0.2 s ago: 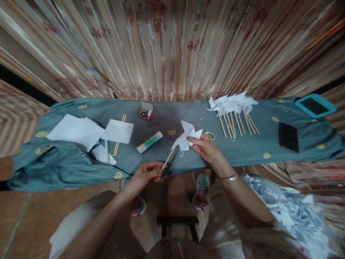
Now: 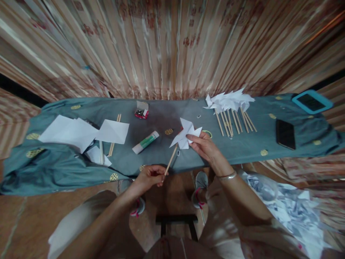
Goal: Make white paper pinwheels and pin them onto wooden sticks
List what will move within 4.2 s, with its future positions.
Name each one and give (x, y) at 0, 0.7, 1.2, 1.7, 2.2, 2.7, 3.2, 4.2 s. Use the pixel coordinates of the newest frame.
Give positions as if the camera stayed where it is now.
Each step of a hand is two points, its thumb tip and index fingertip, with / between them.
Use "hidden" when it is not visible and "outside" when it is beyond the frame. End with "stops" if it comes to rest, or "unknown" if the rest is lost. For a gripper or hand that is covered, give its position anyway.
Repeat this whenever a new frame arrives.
white paper pinwheel: (187, 135) (180, 138) (176, 149) (168, 151) (168, 150) (170, 149) (171, 149) (175, 143)
wooden stick: (170, 162) (174, 172) (157, 151) (166, 150) (167, 151) (169, 152) (169, 152) (165, 158)
left hand: (168, 180)/(167, 177) (177, 151)/(176, 152) (162, 139)/(163, 139) (172, 148)/(171, 149) (173, 149)/(170, 149) (173, 149)/(171, 150) (174, 151)/(171, 151) (173, 154)/(169, 155)
right hand: (187, 137)/(186, 133) (180, 142)/(180, 140) (177, 155)/(177, 152) (176, 152)/(170, 150) (176, 151)/(172, 148) (178, 150)/(173, 147) (179, 150)/(174, 147) (174, 144)/(177, 145)

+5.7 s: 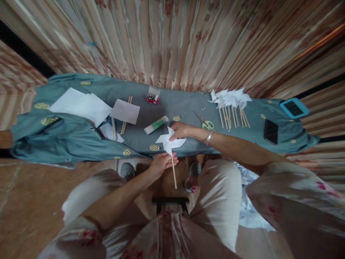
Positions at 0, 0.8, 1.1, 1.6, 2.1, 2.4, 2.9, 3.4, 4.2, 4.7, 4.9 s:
white paper pinwheel: (170, 140) (170, 141) (171, 141) (170, 141) (170, 139) (172, 131) (164, 108) (168, 102) (181, 104) (187, 108) (187, 107)
wooden stick: (174, 166) (175, 167) (174, 167) (175, 167) (175, 166) (177, 160) (172, 134) (174, 127) (182, 130) (186, 133) (185, 132)
left hand: (178, 154)/(176, 154) (177, 155)/(177, 155) (177, 155)/(177, 156) (178, 155)/(177, 156) (177, 154)/(177, 154) (180, 146)/(179, 148) (173, 123)/(173, 124) (177, 117)/(174, 119) (186, 128)/(182, 128) (190, 131)/(186, 131) (190, 131)/(185, 131)
right hand: (168, 143)/(172, 139) (170, 142)/(173, 139) (170, 143)/(173, 139) (170, 143)/(172, 140) (166, 141)/(171, 140) (173, 122)/(175, 129) (182, 120)/(182, 129) (174, 137)/(175, 143) (201, 113)/(196, 114) (201, 112)/(199, 111) (202, 112)/(198, 112)

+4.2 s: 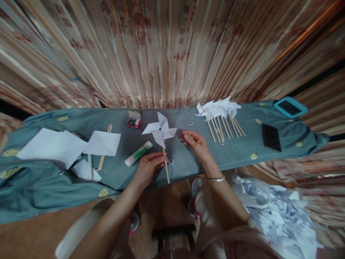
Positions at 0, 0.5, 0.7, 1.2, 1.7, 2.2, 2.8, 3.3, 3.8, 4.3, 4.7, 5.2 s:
white paper pinwheel: (160, 129) (168, 133) (167, 132) (165, 131) (165, 131) (172, 135) (168, 132) (167, 131) (167, 130) (166, 130) (172, 132) (170, 131)
wooden stick: (165, 158) (170, 161) (169, 160) (169, 159) (168, 158) (173, 163) (171, 160) stops
left hand: (168, 157)/(166, 155) (173, 160)/(172, 157) (173, 159)/(171, 157) (172, 157)/(169, 155) (172, 158)/(170, 156) (177, 162)/(174, 161) (174, 159)/(172, 158) (173, 158)/(171, 156) (173, 158)/(171, 156) (173, 158)/(171, 156) (177, 161)/(175, 160) (175, 160)/(173, 159)
right hand: (184, 136)/(181, 135) (183, 135)/(183, 133) (184, 136)/(182, 134) (180, 139)/(178, 140) (176, 143)/(174, 144) (189, 131)/(187, 127) (188, 134)/(185, 133) (185, 136)/(182, 137) (178, 141)/(175, 142) (185, 137)/(183, 141) (190, 132)/(188, 128) (189, 133)/(186, 133)

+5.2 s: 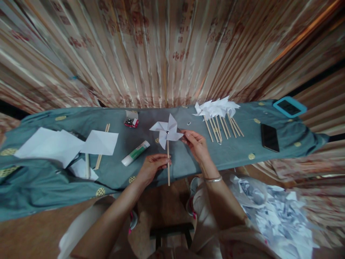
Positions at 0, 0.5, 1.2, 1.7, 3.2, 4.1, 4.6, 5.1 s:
right hand: (185, 133)/(183, 133) (182, 136)/(180, 136) (176, 141)/(175, 142) (172, 143)/(170, 145) (188, 134)/(185, 130) (185, 137)/(181, 139) (180, 140)/(176, 142) (175, 143)/(172, 145)

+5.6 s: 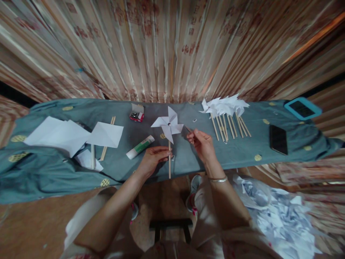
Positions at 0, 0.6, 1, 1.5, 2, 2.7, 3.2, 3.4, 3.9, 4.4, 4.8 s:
white paper pinwheel: (169, 124) (174, 126) (172, 126) (171, 125) (171, 125) (172, 125) (174, 127) (174, 129) (169, 127) (166, 125) (164, 124)
wooden stick: (170, 153) (172, 155) (171, 154) (171, 153) (172, 153) (172, 154) (173, 160) (173, 162) (169, 160) (167, 159) (165, 159)
left hand: (173, 152)/(171, 151) (176, 155)/(174, 154) (175, 153)/(173, 152) (175, 153)/(173, 152) (176, 153)/(173, 151) (176, 154)/(174, 152) (176, 158)/(174, 155) (177, 160)/(175, 157) (174, 157)/(172, 154) (173, 156)/(171, 152) (171, 155)/(170, 152)
right hand: (194, 130)/(190, 136) (195, 129)/(191, 129) (192, 131)/(189, 132) (189, 133)/(185, 135) (185, 135)/(181, 138) (185, 136)/(181, 139) (197, 129)/(197, 126) (197, 131)/(193, 128) (191, 134)/(187, 133) (185, 138)/(182, 137) (179, 141)/(176, 141)

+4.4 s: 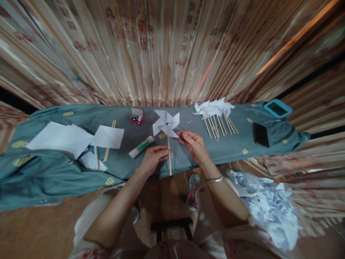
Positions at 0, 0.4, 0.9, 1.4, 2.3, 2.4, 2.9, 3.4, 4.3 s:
white paper pinwheel: (167, 124) (165, 123) (150, 119) (155, 120) (201, 108) stops
wooden stick: (169, 151) (168, 151) (159, 147) (162, 149) (206, 124) stops
left hand: (173, 151)/(170, 149) (172, 150)/(170, 149) (162, 146)/(160, 143) (163, 147)/(162, 145) (163, 149)/(162, 148) (163, 149)/(163, 149) (163, 149)/(163, 149) (161, 151)/(162, 151) (129, 152)/(132, 151)
right hand: (183, 134)/(179, 134) (178, 137)/(175, 138) (162, 153)/(165, 156) (162, 158)/(166, 160) (204, 130)/(206, 131) (204, 130)/(207, 130) (204, 130)/(207, 131) (180, 137)/(179, 136) (166, 141)/(167, 133)

